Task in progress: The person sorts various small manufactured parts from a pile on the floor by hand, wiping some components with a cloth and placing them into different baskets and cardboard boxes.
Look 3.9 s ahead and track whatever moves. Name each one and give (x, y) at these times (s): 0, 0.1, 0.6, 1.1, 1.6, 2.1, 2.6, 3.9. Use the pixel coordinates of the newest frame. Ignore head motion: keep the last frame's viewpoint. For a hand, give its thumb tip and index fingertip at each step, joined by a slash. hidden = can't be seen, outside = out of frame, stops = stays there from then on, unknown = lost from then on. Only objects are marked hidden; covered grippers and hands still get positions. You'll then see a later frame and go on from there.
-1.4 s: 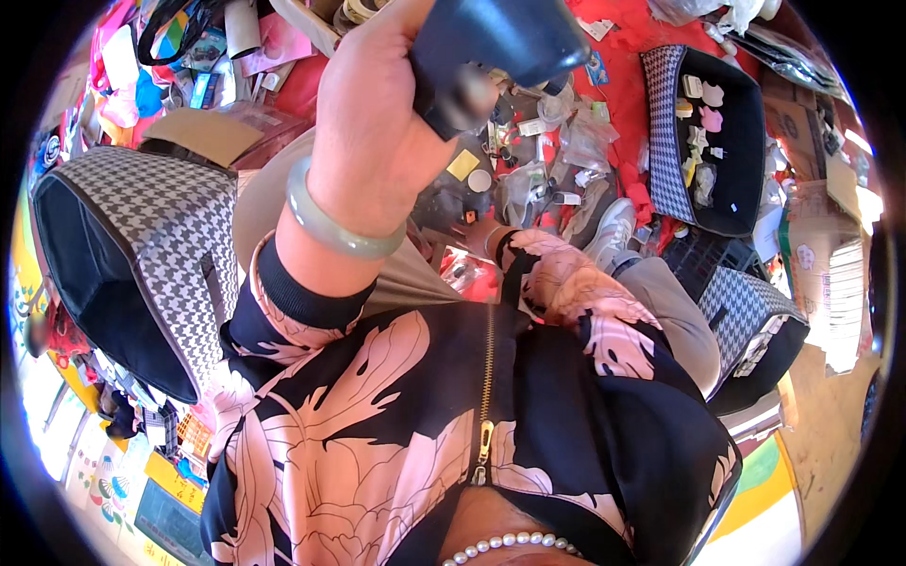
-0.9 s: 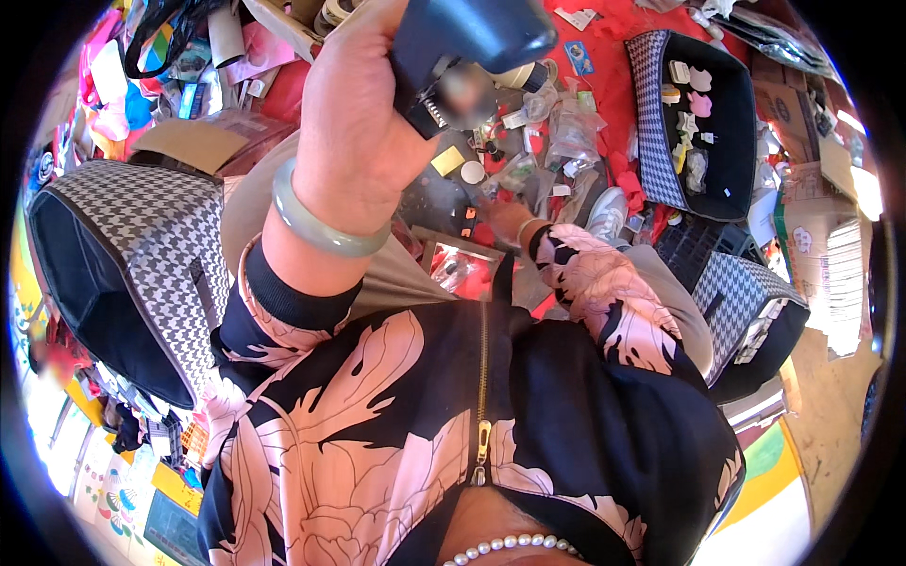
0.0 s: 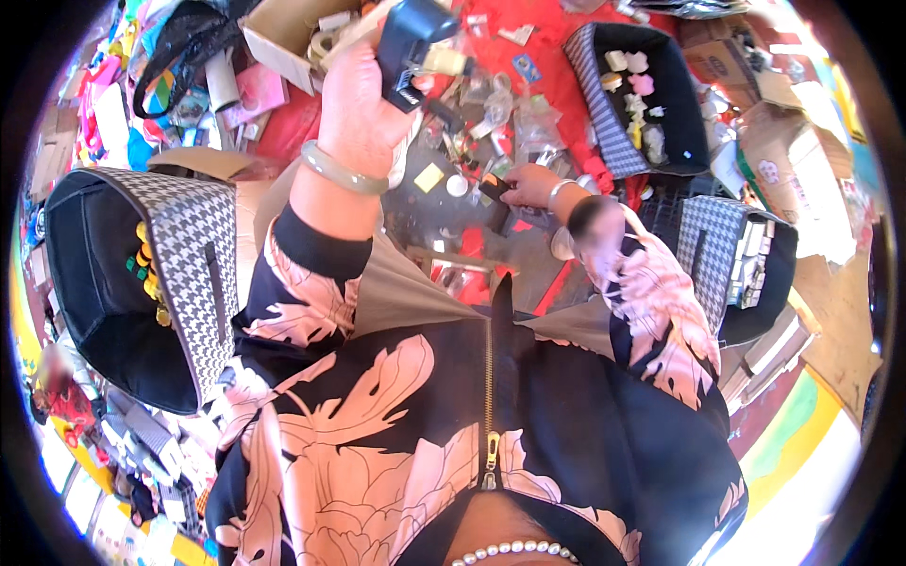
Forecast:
dark blue plastic device: (411, 45) (391, 30) (487, 28) (616, 103) (599, 161) stops
small rectangular component with a strap: (494, 187) (513, 165) (610, 127) (676, 104) (569, 46) (568, 94) (569, 79) (571, 112)
grey wiping cloth: (535, 216) (552, 207) (603, 200) (675, 180) (645, 148) (600, 77) stops
left hand: (383, 30)/(409, 19) (379, 16)/(400, 8) (439, 0)/(464, 0) (559, 43)/(574, 51) (562, 52)/(567, 59) (576, 98)/(558, 98) (581, 93)/(568, 91) (568, 135)/(552, 112)
right hand: (510, 198)/(509, 190) (525, 177)/(519, 168) (633, 144)/(612, 142) (684, 129)/(688, 105) (703, 102)/(685, 89) (639, 79)/(601, 56) (599, 89)/(598, 51) (597, 83)/(590, 66)

